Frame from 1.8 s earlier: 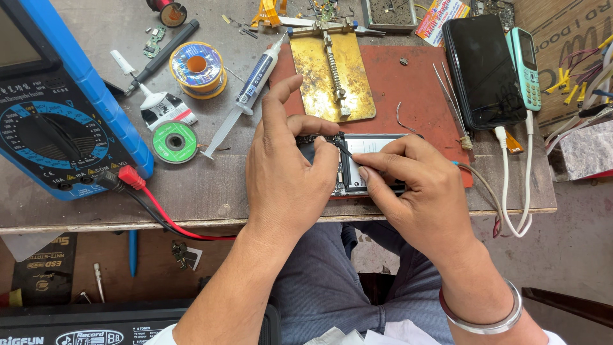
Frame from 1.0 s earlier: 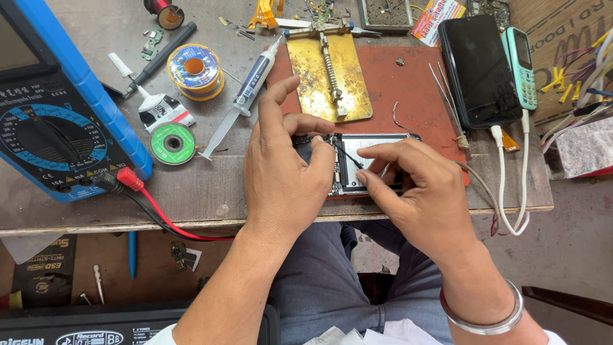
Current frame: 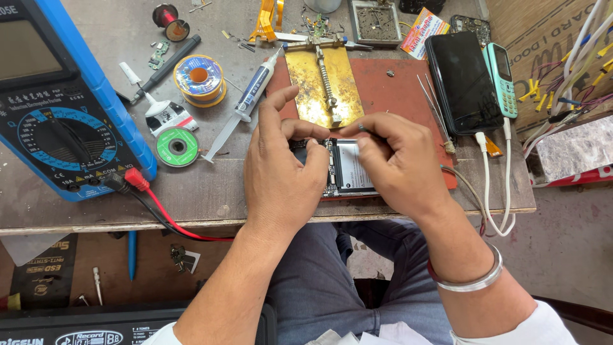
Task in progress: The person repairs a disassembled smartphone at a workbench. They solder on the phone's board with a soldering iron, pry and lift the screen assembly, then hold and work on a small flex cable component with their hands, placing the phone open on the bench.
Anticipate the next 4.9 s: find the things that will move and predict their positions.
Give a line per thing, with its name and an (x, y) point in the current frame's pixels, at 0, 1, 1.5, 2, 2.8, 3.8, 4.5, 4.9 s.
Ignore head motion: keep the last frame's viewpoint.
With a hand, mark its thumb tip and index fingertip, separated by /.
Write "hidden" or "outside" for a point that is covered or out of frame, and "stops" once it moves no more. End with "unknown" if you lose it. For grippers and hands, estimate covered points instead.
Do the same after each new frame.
small black flex cable: (364, 130) (339, 152) hidden hidden (436, 187) (339, 167) (353, 161) (355, 175)
left hand: (315, 142)/(294, 89) (315, 142)/(295, 91) (316, 144)/(296, 91) (315, 140)/(300, 91) (312, 150)/(307, 113) (323, 149)/(284, 110) (337, 164)/(304, 129) (358, 176)/(322, 120)
right hand: (365, 143)/(353, 133) (354, 162)/(338, 145) (344, 168)/(339, 155) (403, 164)/(393, 146) (439, 195)/(435, 189) (349, 187)/(371, 153) (376, 164)/(390, 144) (378, 179)/(397, 161)

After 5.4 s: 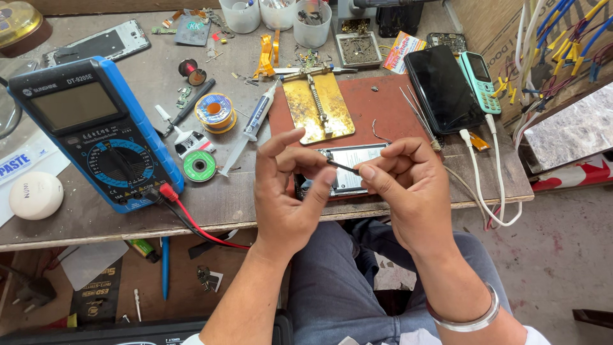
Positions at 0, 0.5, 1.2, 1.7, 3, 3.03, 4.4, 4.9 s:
small black flex cable: (345, 168) (343, 170) (341, 169) (331, 169) (341, 169) (343, 170) (466, 147) (482, 149)
left hand: (331, 169)/(299, 129) (319, 163)/(294, 132) (323, 167)/(299, 151) (317, 166)/(284, 156) (335, 176)/(299, 137) (334, 176)/(299, 138) (474, 158)/(454, 106) (482, 163)/(452, 112)
right hand: (370, 171)/(386, 154) (366, 172)/(381, 157) (362, 173)/(375, 163) (353, 176)/(367, 167) (356, 174)/(367, 165) (355, 175)/(366, 164) (522, 138)/(526, 128) (522, 145)/(520, 129)

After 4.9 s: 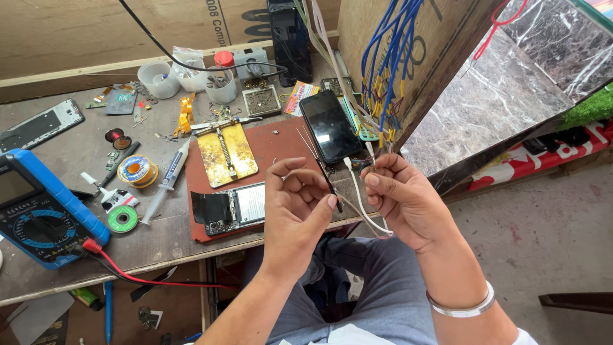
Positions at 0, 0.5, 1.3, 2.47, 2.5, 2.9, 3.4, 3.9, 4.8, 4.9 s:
blue power lead with black connector: (371, 166) (361, 172) (357, 175) (360, 174) (361, 175) (357, 174) (358, 184) stops
left hand: (332, 199)/(305, 161) (343, 199)/(311, 163) (345, 194)/(314, 162) (339, 191)/(313, 163) stops
right hand: (376, 177)/(378, 162) (374, 174)/(370, 165) (369, 177)/(374, 175) (371, 181)/(373, 170) (370, 180)/(372, 169) (364, 180)/(362, 171) (368, 177)/(364, 172) (371, 175)/(374, 174) stops

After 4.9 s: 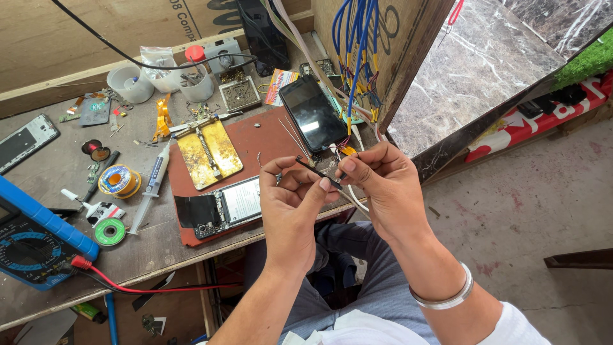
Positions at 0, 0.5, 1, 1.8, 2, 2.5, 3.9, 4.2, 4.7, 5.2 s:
small black flex cable: (318, 173) (317, 169) (317, 168) (328, 163) (330, 166) (324, 162) (329, 165) (329, 163) (315, 180) (305, 199)
blue power lead with black connector: (344, 172) (346, 164) (348, 163) (347, 144) (345, 149) (349, 153) (348, 153) (347, 153) (378, 126) hidden
left hand: (324, 182)/(296, 159) (322, 179)/(296, 158) (322, 177)/(299, 158) (324, 164)/(307, 153) (324, 170)/(312, 160) (325, 167)/(302, 148) (334, 170)/(307, 149) (337, 171)/(312, 149) (320, 186)/(303, 168) (306, 206)/(300, 199)
right hand: (354, 163)/(360, 160) (369, 154)/(357, 158) (375, 157)/(355, 166) (335, 184)/(340, 168) (340, 193)/(339, 183) (369, 155)/(356, 144) (356, 147)/(343, 151) (352, 150)/(340, 148) (372, 147)/(375, 126) (325, 220)/(322, 203)

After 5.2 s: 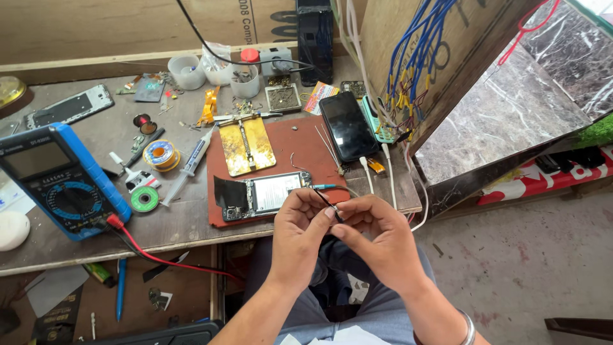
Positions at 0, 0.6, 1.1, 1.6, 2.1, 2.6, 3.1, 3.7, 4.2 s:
small black flex cable: (329, 204) (305, 218) (299, 244) (312, 260) (306, 257) (302, 250) (305, 245) (306, 236) (310, 235)
left hand: (328, 211)/(324, 203) (298, 222)/(300, 219) (310, 252)/(312, 245) (317, 265)/(314, 263) (315, 260)/(312, 256) (312, 252)/(312, 247) (309, 248)/(312, 241) (302, 242)/(304, 237) (303, 240)/(304, 238)
right hand: (344, 228)/(343, 212) (322, 239)/(324, 228) (323, 257)/(323, 247) (350, 270)/(341, 261) (336, 269)/(336, 257) (331, 260)/(330, 249) (331, 253)/(330, 243) (343, 239)/(341, 229) (329, 245)/(341, 226)

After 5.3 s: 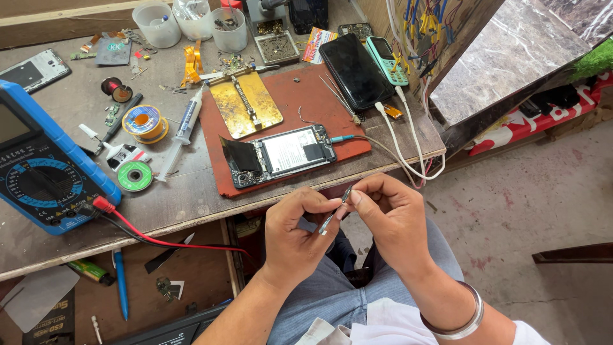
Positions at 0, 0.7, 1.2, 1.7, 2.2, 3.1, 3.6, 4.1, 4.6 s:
small black flex cable: (335, 209) (334, 207) (327, 197) (334, 204) (330, 198) (330, 195) (329, 206) (328, 192) (336, 200)
left hand: (343, 211)/(336, 206) (331, 209)/(324, 207) (323, 202)/(320, 202) (329, 205)/(326, 204) (320, 200)/(318, 199) (335, 209)/(339, 200) (333, 217)/(338, 213) (337, 212)/(339, 199) (332, 207)/(336, 200)
right hand: (358, 197)/(353, 197) (358, 199)/(356, 199) (361, 195)/(366, 192) (345, 212)/(340, 207) (362, 194)/(361, 202) (358, 207)/(356, 202) (358, 212)/(358, 212) (358, 206)/(365, 198) (352, 210)/(357, 199)

